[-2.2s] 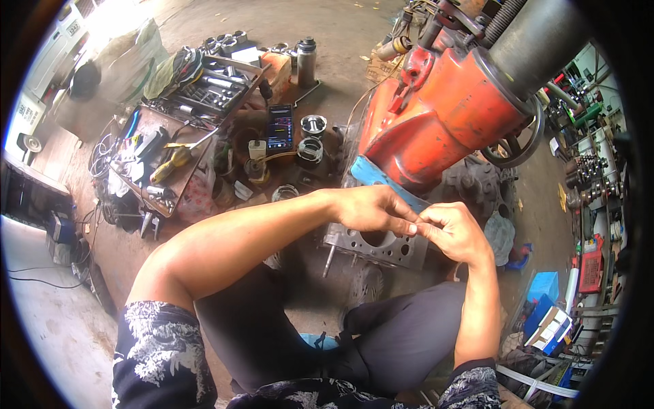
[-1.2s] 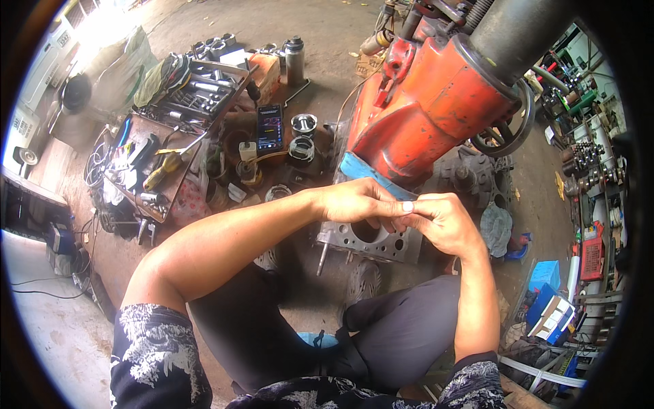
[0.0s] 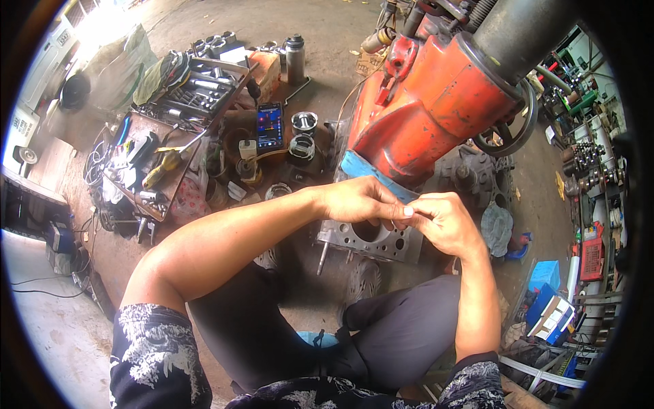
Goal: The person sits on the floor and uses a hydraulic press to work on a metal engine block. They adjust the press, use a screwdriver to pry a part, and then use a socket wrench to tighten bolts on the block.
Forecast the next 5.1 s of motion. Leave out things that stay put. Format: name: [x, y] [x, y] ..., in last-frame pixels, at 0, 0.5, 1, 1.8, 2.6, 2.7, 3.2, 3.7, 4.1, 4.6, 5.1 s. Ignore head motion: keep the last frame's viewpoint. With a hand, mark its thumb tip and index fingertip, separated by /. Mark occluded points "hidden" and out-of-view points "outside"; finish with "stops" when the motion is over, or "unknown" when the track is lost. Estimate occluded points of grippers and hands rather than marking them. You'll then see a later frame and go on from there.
left hand: [412, 214]/[404, 228] [413, 214]/[404, 229] [413, 212]/[403, 230] [411, 218]/[403, 230] [406, 226]/[409, 228] [405, 226]/[411, 226] [402, 230]/[407, 227] stops

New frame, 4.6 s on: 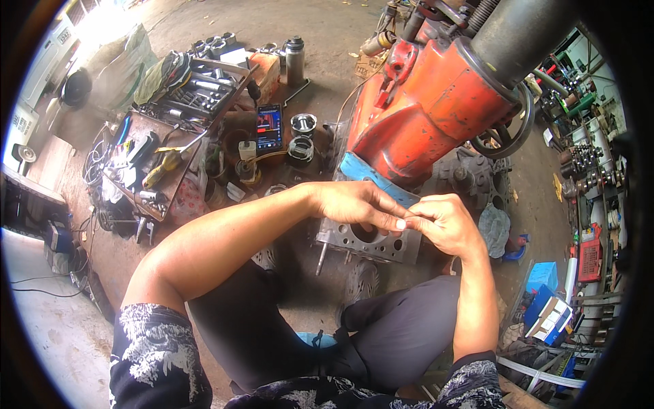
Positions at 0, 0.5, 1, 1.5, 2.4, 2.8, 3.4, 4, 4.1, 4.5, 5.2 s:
left hand: [401, 229]/[405, 227] [400, 233]/[406, 228] [402, 233]/[411, 229] [400, 235]/[410, 231] [395, 240]/[407, 233] [395, 242]/[406, 234] [383, 207]/[376, 203] outside outside outside [304, 38]/[297, 40]
right hand: [406, 224]/[405, 220] [406, 227]/[405, 225] [405, 228]/[407, 226] [403, 230]/[406, 227] [402, 233]/[407, 232] [400, 235]/[407, 234] [405, 221]/[418, 217] [437, 182]/[439, 185] [441, 183]/[443, 186] [448, 184]/[449, 190] [442, 203]/[447, 200]

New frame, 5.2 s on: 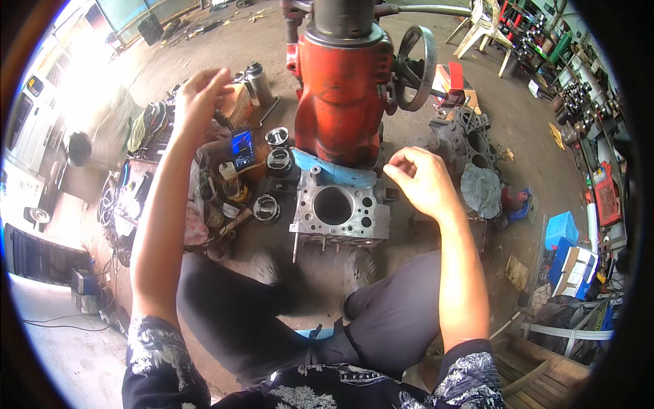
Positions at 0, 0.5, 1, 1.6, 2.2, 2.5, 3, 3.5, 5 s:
blue plastic sheet: [335, 172] [335, 170] [338, 170] [335, 170] [334, 169] [333, 169] [309, 213] [318, 205] [236, 233]
cylindrical metal socket: [316, 173] [312, 173] [321, 175] [320, 176] [321, 175] [321, 175] [250, 134] [163, 135] hidden
left hand: [227, 71]/[228, 72] [316, 182]/[299, 170] [324, 188]/[307, 175] [325, 187]/[313, 176] [327, 186]/[320, 174] [327, 186]/[320, 175] [265, 140]/[259, 140] [175, 131]/[175, 140] [176, 177]/[169, 171]
right hand: [385, 169]/[392, 166] [372, 175]/[382, 166] [364, 185]/[370, 169] [368, 181]/[371, 168] [371, 178]/[371, 170] [373, 180]/[372, 171] [355, 225]/[353, 220] [352, 220]/[353, 211] [325, 244]/[320, 211]

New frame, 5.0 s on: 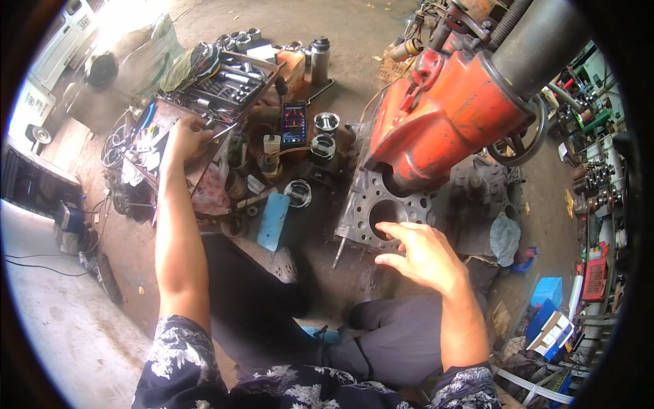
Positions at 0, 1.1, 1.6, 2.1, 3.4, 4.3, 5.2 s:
left hand: [210, 134]/[203, 125] [203, 136]/[200, 120] [207, 135]/[201, 126] [208, 136]/[201, 128] [395, 323]/[415, 272] [407, 240]/[401, 223] [403, 231]/[398, 215]
right hand: [380, 261]/[383, 225] [377, 263]/[382, 225] [379, 263]/[384, 225] [379, 267]/[384, 226] [355, 322]/[349, 292] [578, 194]/[567, 168] unknown

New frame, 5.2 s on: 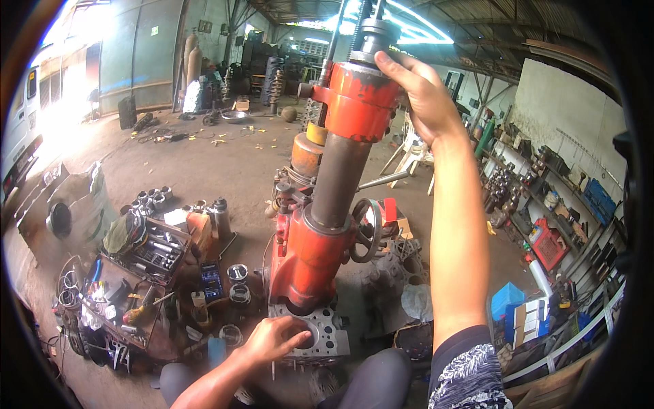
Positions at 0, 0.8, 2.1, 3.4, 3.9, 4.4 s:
left hand: [307, 336]/[302, 327] [315, 347]/[308, 335] [328, 359]/[325, 346] [326, 360]/[322, 347] [325, 361]/[322, 347] [315, 357]/[309, 345]
right hand: [379, 56]/[370, 56] [400, 37]/[386, 36] [407, 38]/[397, 35] [399, 34]/[390, 29] unknown

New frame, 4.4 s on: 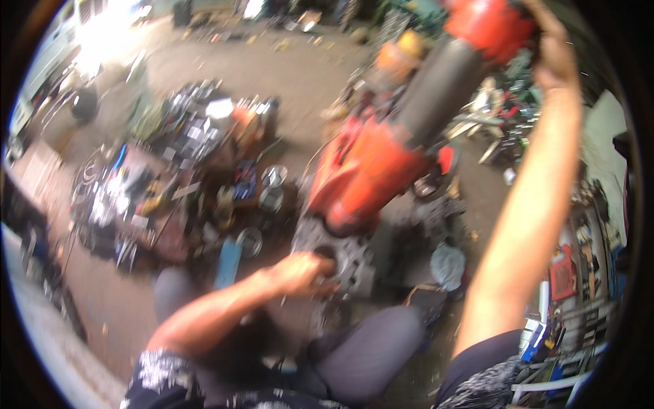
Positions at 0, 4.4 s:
left hand: [334, 290]/[331, 274] [350, 67]/[346, 63]

